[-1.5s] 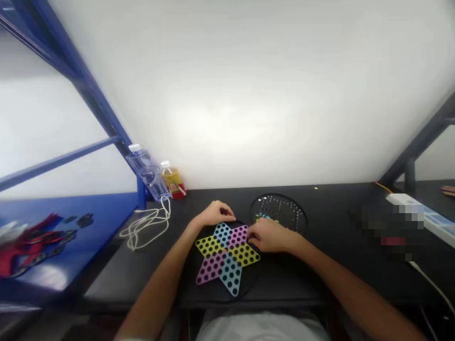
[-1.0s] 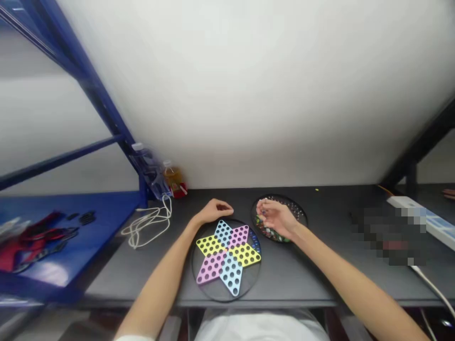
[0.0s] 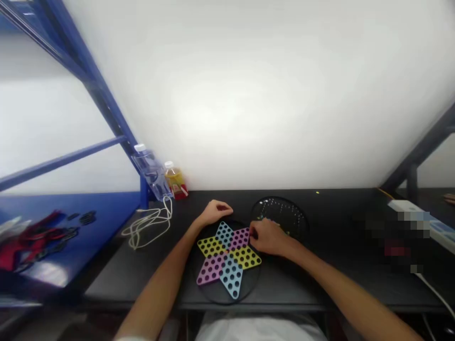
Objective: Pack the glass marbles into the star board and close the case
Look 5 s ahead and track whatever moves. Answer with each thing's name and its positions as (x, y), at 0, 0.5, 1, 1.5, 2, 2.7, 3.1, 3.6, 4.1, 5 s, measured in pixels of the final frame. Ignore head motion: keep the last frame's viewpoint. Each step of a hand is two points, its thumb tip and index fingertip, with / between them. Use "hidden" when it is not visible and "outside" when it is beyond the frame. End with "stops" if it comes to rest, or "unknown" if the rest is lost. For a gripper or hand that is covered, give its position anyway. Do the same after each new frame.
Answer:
handful of blue glass marbles: (260, 232) (267, 219) (265, 220) (263, 221) (262, 226) hidden hidden (279, 219) hidden hidden
right hand: (254, 237)/(253, 236) (263, 208)/(264, 217) (254, 237)/(256, 240) (253, 223)/(261, 229) (255, 229)/(256, 234) (253, 235)/(254, 238) (251, 234)/(250, 236) (272, 213)/(272, 224) (268, 272)/(274, 272) (267, 273)/(272, 279)

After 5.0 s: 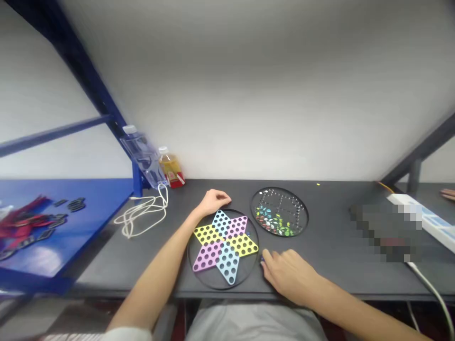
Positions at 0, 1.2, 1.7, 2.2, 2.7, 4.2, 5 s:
handful of blue glass marbles: hidden hidden hidden (288, 190) (284, 195) (276, 207) (273, 210)
right hand: (265, 263)/(270, 269) (248, 227)/(250, 227) (259, 207)/(262, 214) (280, 180)/(281, 190) (273, 184)/(273, 195) (272, 190)/(267, 198) (275, 190)/(268, 199)

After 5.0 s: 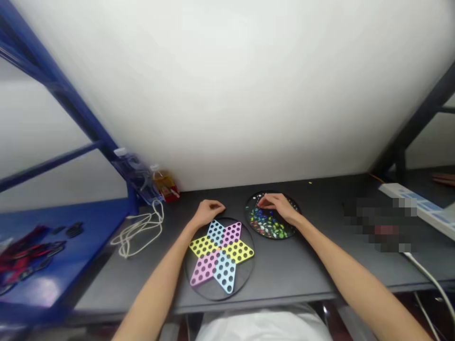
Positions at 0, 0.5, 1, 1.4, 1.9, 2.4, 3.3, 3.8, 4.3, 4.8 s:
round black case with multicolored star board: (221, 249) (221, 249) (221, 249) (221, 249) (221, 249) (219, 248) (195, 237) (232, 220) (195, 199) (212, 223)
orange glass marble: (221, 249) (221, 249) (221, 249) (221, 249) (221, 249) (219, 248) (196, 236) hidden hidden hidden
left hand: (224, 208)/(225, 209) (224, 208)/(225, 209) (224, 207)/(224, 209) (223, 208)/(223, 210) (216, 219)/(217, 219) (214, 217)/(212, 220) (166, 218)/(169, 221) (231, 247)/(237, 235) (173, 202)/(174, 203) (193, 216)/(190, 220)
right hand: (266, 195)/(261, 204) (253, 203)/(246, 205) (265, 195)/(260, 199) (271, 199)/(266, 199) (273, 201)/(271, 203) (267, 200)/(265, 202) (231, 217)/(226, 219) unknown

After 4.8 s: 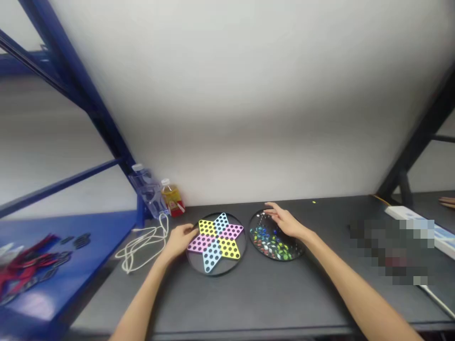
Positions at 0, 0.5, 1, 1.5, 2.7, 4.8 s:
left hand: (199, 230)/(196, 234) (199, 230)/(199, 232) (200, 229)/(201, 230) (208, 213)/(210, 211) (203, 215)/(206, 210) (204, 215)/(205, 209)
right hand: (273, 216)/(265, 204) (275, 214)/(273, 206) (275, 219)/(272, 212) (298, 211)/(293, 206) (299, 211)/(294, 206) (266, 228)/(267, 228)

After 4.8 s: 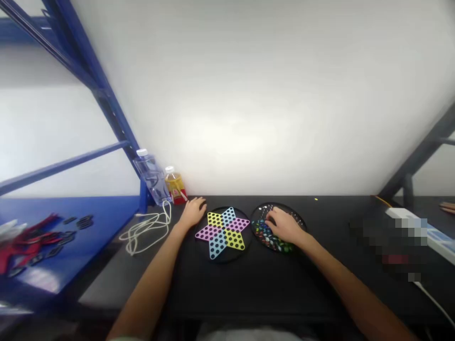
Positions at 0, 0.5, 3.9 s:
handful of blue glass marbles: (264, 225) (280, 209) (290, 216)
right hand: (268, 221)/(268, 222) (281, 201)/(277, 206) (283, 205)/(287, 214)

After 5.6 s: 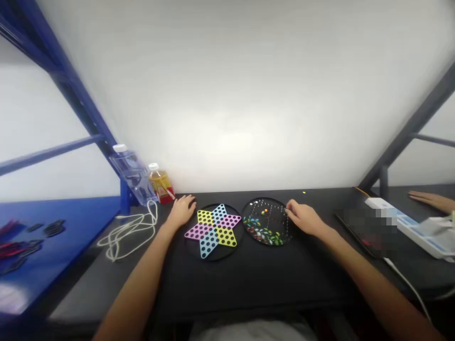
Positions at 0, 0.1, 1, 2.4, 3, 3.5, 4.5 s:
right hand: (288, 211)/(288, 210) (288, 209)/(289, 209) (288, 206)/(293, 212) (227, 190)/(231, 199) (228, 189)/(229, 198) (225, 194)/(226, 202) (243, 210)/(232, 208)

